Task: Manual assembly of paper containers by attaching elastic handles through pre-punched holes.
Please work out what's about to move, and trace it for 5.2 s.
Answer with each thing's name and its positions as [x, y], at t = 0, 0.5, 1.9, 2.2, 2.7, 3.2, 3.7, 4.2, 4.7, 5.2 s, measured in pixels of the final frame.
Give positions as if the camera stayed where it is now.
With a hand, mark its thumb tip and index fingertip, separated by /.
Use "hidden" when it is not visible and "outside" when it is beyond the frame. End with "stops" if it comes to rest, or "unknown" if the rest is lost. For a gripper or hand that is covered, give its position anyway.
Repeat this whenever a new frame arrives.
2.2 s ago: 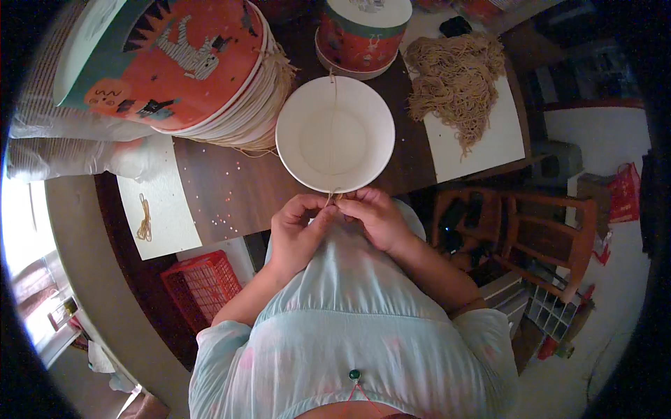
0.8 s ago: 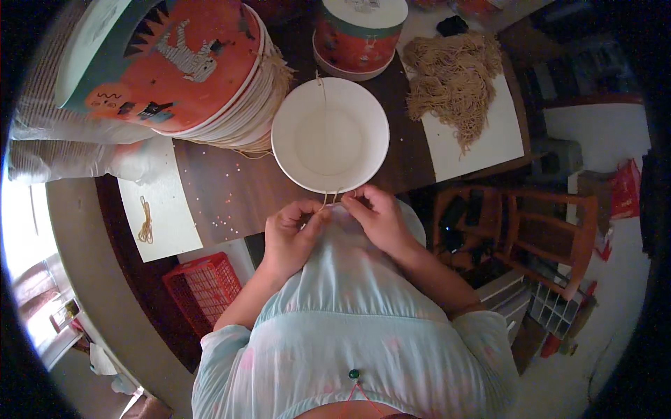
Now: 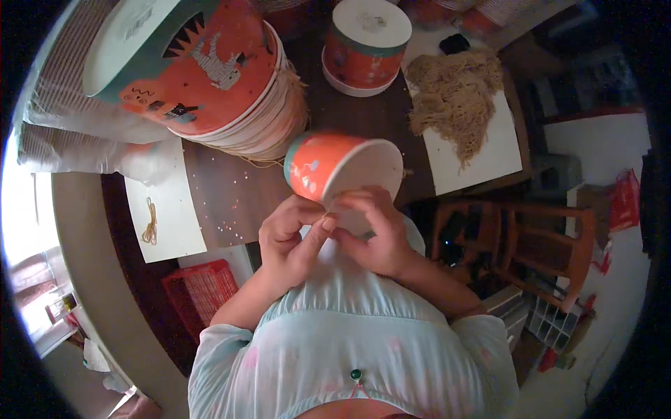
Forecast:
orange and teal paper bucket: [341, 168] [344, 152] [319, 177] [104, 25] [189, 50] stops
orange and teal paper bucket: [366, 46] [366, 46] [366, 46] [366, 46] [365, 41] [392, 46] [433, 113] [346, 173] [353, 185] [353, 185]
tan string handle: [328, 212] [312, 216] hidden hidden hidden hidden hidden hidden hidden hidden
tan string handle: hidden hidden hidden hidden hidden hidden hidden hidden [428, 98] [384, 146]
left hand: [333, 225]/[328, 225] [295, 207]/[306, 208] [272, 362]/[190, 188] [132, 139]/[56, 114] [315, 162]/[293, 136] [361, 101]/[351, 90] [338, 117]/[326, 100] [361, 230]/[344, 225] [345, 195]/[339, 191] [376, 152]/[374, 141]
right hand: [335, 229]/[342, 207] [325, 224]/[326, 215] [458, 224]/[472, 172] [222, 58]/outside [384, 59]/[391, 39] [410, 53]/[423, 41] [471, 132]/[455, 113] [420, 134]/[420, 123] [431, 100]/[431, 97] [391, 153]/[393, 141]

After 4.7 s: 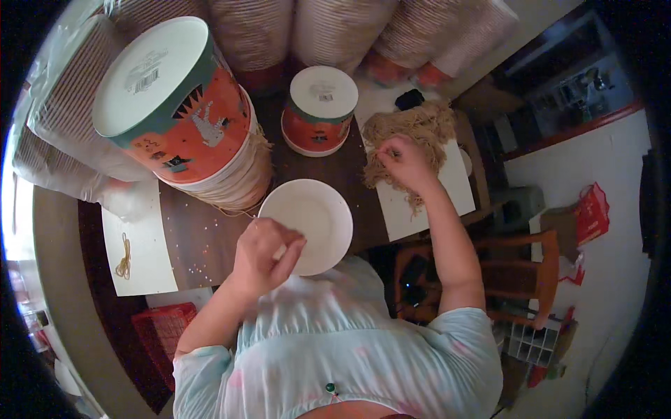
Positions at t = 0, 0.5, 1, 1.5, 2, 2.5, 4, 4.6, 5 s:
orange and teal paper bucket: [305, 226] [305, 226] [305, 226] [305, 226] [305, 226] [305, 226] [328, 215] [322, 213] [318, 213]
tan string handle: [380, 154] [334, 200] [331, 194] [328, 208] [325, 218] [303, 210] [296, 219] [288, 227] [288, 241]
left hand: [302, 242]/[298, 239] [327, 205]/[326, 196] [321, 201]/[324, 193] [290, 209]/[289, 202] [286, 231]/[283, 215] [282, 213]/[287, 209] [290, 225]/[298, 217] [276, 227]/[279, 229] [271, 249]/[276, 248]
right hand: [382, 155]/[382, 152] [340, 206]/[342, 195] [341, 199]/[343, 192] [457, 150]/[455, 147] [328, 213]/[329, 213] [306, 209]/[309, 210] [301, 217]/[302, 220] [349, 234]/[351, 227] [294, 274]/[297, 272]

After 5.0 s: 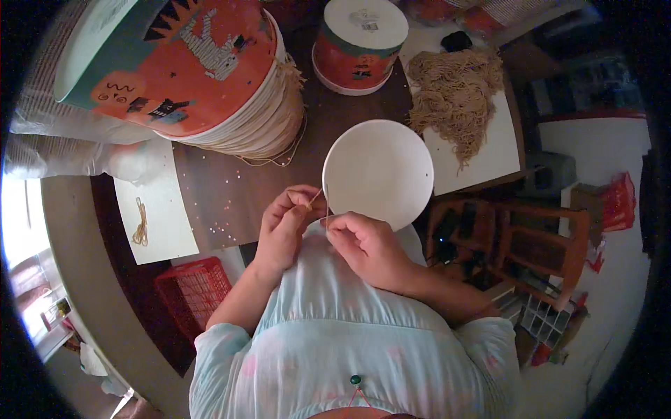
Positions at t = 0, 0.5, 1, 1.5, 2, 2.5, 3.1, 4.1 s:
orange and teal paper bucket: [379, 175] [347, 145] [350, 145] [355, 147] [349, 146] [342, 150] [344, 144] [346, 141]
tan string handle: [323, 197] [340, 203] [353, 207] [356, 210] [339, 202] [330, 206] [334, 201] [330, 207]
left hand: [303, 207]/[309, 205] [327, 219]/[332, 220] [341, 230]/[345, 228] [352, 237]/[355, 210] [334, 211]/[334, 209] [328, 209]/[332, 212] [328, 205]/[333, 207] [334, 215]/[326, 206]
right hand: [331, 237]/[334, 234] [342, 216]/[340, 211] [348, 222]/[349, 225] [356, 228]/[355, 224] [357, 201]/[357, 195] [338, 207]/[327, 206] [344, 200]/[331, 199] [345, 201]/[336, 202]

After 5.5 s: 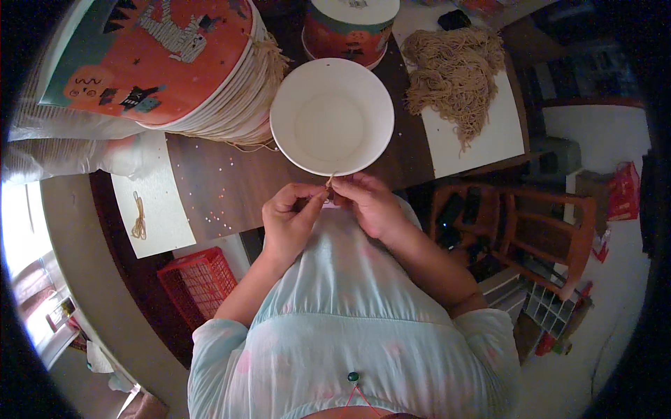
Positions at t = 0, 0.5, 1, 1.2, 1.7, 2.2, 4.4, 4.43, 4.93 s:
orange and teal paper bucket: [332, 116] [333, 116] [312, 159] [308, 168] [320, 150] [346, 142] [383, 135] [385, 134] [383, 143]
tan string handle: [330, 185] [326, 187] [337, 236] [336, 238] [332, 228] [345, 215] [377, 117] [375, 117] [344, 129]
left hand: [320, 196]/[320, 192] [320, 204]/[321, 204] [330, 245]/[333, 243] [326, 248]/[328, 247] [320, 243]/[326, 240] [296, 246]/[306, 250] [344, 104]/[344, 81] [342, 111]/[341, 87] [319, 134]/[326, 125]
right hand: [337, 181]/[328, 180] [342, 187]/[344, 179] [327, 231]/[317, 216] [326, 240]/[320, 227] [340, 228]/[339, 223] [374, 198]/[375, 193] [382, 106]/[377, 108] [382, 108]/[376, 109] [349, 126]/[351, 124]

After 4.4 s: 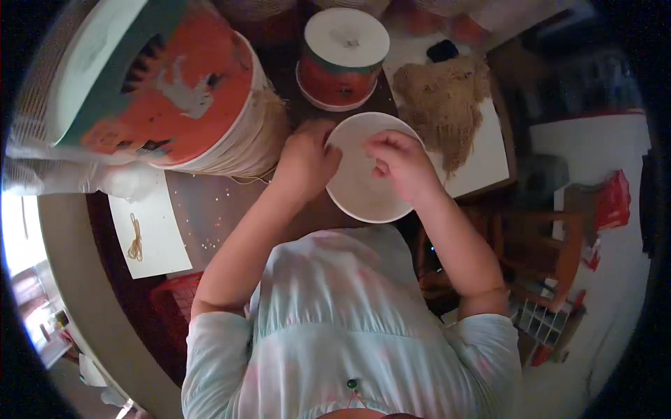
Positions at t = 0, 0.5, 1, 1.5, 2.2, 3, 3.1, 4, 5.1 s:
orange and teal paper bucket: [374, 169] [372, 178] [372, 178] [375, 178] [375, 157] [362, 171] [361, 171] [326, 154] [325, 153]
tan string handle: [365, 154] [335, 164] [325, 159] [329, 178] [340, 199] [328, 186] [327, 187] [309, 214] [319, 214]
left hand: [334, 147]/[333, 123] [313, 170]/[319, 161] [312, 163]/[319, 155] [312, 184]/[313, 179] [330, 204]/[336, 197] [311, 214]/[310, 207] [308, 214]/[307, 206] [307, 226]/[305, 221] [317, 230]/[316, 223]
right hand: [371, 145]/[366, 145] [341, 162]/[343, 159] [331, 160]/[332, 158] [334, 202]/[336, 181] [352, 217]/[356, 210] [333, 216]/[334, 210] [334, 222]/[334, 215] [323, 224]/[307, 216] [332, 215]/[322, 214]

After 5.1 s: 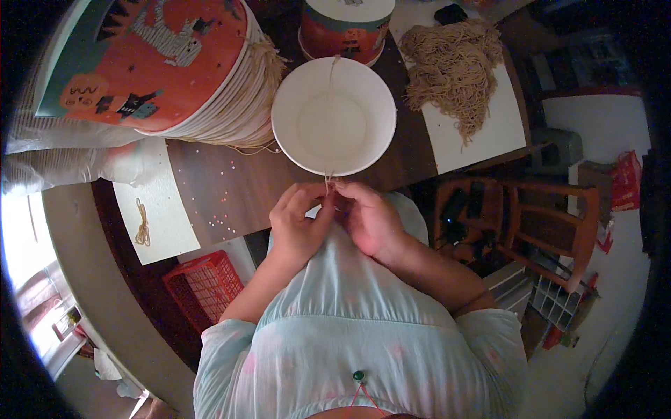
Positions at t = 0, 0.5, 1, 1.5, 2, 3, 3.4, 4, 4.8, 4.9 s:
orange and teal paper bucket: [333, 116] [337, 117] [332, 119] [340, 120] [323, 142] [362, 125] hidden [145, 36] stops
orange and teal paper bucket: [345, 25] [345, 25] [345, 25] [345, 25] [345, 25] [345, 25] [345, 25] [343, 20] outside [428, 47]
tan string handle: [329, 182] [327, 183] [323, 186] [333, 190] [319, 189] [202, 299] hidden [251, 167] hidden hidden
left hand: [328, 198]/[326, 190] [324, 194]/[323, 188] [326, 193]/[325, 189] [333, 203]/[330, 201] [322, 202]/[320, 204] [264, 270]/[244, 192] unknown
right hand: [344, 181]/[333, 181] [346, 178]/[340, 175] [360, 175]/[369, 167] [347, 205]/[349, 189] [332, 218]/[334, 205] [436, 121]/[437, 93] unknown

